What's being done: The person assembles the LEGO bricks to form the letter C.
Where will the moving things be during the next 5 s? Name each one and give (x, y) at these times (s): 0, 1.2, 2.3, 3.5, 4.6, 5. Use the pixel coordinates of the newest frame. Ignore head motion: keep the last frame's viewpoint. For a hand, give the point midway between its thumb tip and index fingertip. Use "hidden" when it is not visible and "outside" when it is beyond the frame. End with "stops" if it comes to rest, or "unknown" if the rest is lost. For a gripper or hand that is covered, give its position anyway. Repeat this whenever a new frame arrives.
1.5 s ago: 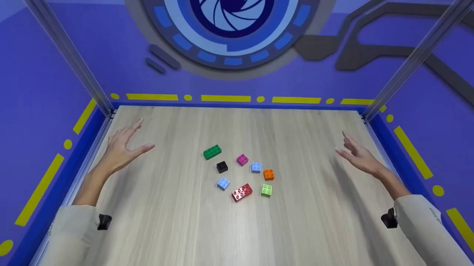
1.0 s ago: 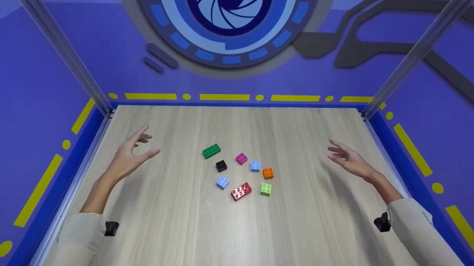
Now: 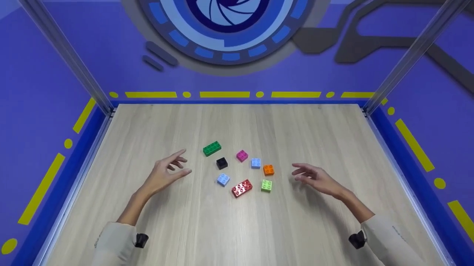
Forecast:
left hand: (191, 163) (234, 191) (239, 192) (241, 194) (244, 193) (246, 192)
right hand: (298, 174) (259, 191) (255, 192) (270, 184) stops

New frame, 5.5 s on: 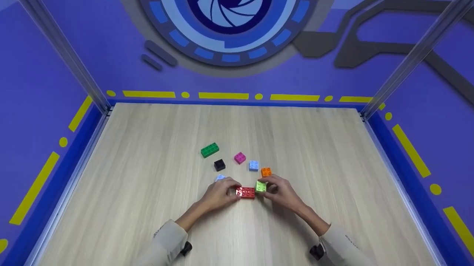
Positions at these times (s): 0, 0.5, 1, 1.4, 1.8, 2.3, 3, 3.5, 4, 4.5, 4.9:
light blue square LEGO brick: (220, 177) (220, 177) (220, 177) (220, 177) (220, 177) (220, 177) (221, 180) (222, 180) (224, 182) (226, 181) (234, 183)
left hand: (243, 194) (243, 194) (244, 194) (244, 194) (243, 194) (244, 194) (228, 183) (226, 183) (228, 185) (231, 185) (239, 187)

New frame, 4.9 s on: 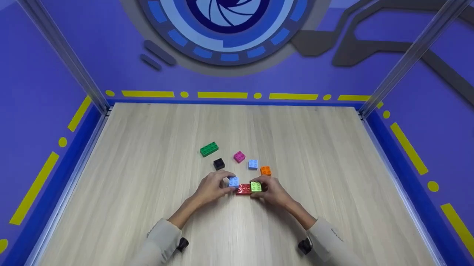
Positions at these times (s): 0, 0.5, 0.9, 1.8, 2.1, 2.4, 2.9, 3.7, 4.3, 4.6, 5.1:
left hand: (238, 185) (242, 189) (241, 189) (242, 190) (242, 191) (242, 191) (242, 191) (229, 175) (223, 166) (223, 166) (224, 173)

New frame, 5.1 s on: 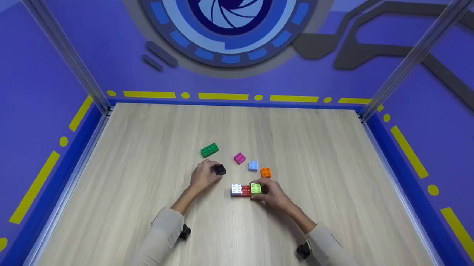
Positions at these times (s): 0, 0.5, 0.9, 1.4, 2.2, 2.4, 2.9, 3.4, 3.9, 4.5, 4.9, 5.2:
black square LEGO brick: (220, 170) (221, 173) (228, 177) (232, 181) (235, 184) stops
left hand: (223, 174) (224, 177) (232, 181) (236, 186) (238, 188) (239, 188) (241, 188) (242, 188) (242, 189) (242, 188) (245, 168) (251, 166)

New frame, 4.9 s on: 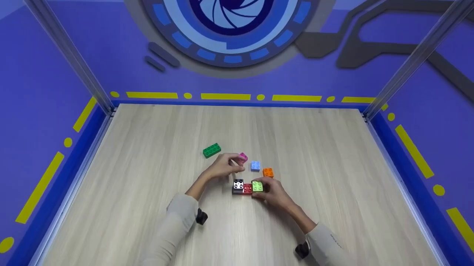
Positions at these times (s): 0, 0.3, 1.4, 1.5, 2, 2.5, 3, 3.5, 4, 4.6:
light blue square LEGO brick: (255, 166) (255, 166) (239, 170) (234, 171) (220, 175) (220, 177) (222, 173) (232, 176) (236, 178) (238, 180)
left hand: (247, 168) (253, 166) (240, 175) (237, 176) (223, 180) (224, 181) (226, 177) (236, 181) (240, 182) (242, 184)

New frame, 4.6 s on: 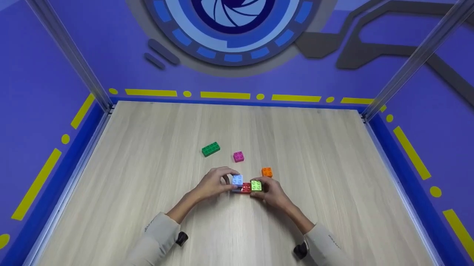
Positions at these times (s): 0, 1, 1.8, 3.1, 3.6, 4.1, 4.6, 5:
magenta square LEGO brick: (238, 157) (238, 157) (238, 157) (238, 157) (238, 157) (238, 157) (235, 161) (228, 167)
left hand: (241, 184) (241, 184) (243, 184) (246, 177) (241, 153) (242, 160) (239, 164) (233, 170)

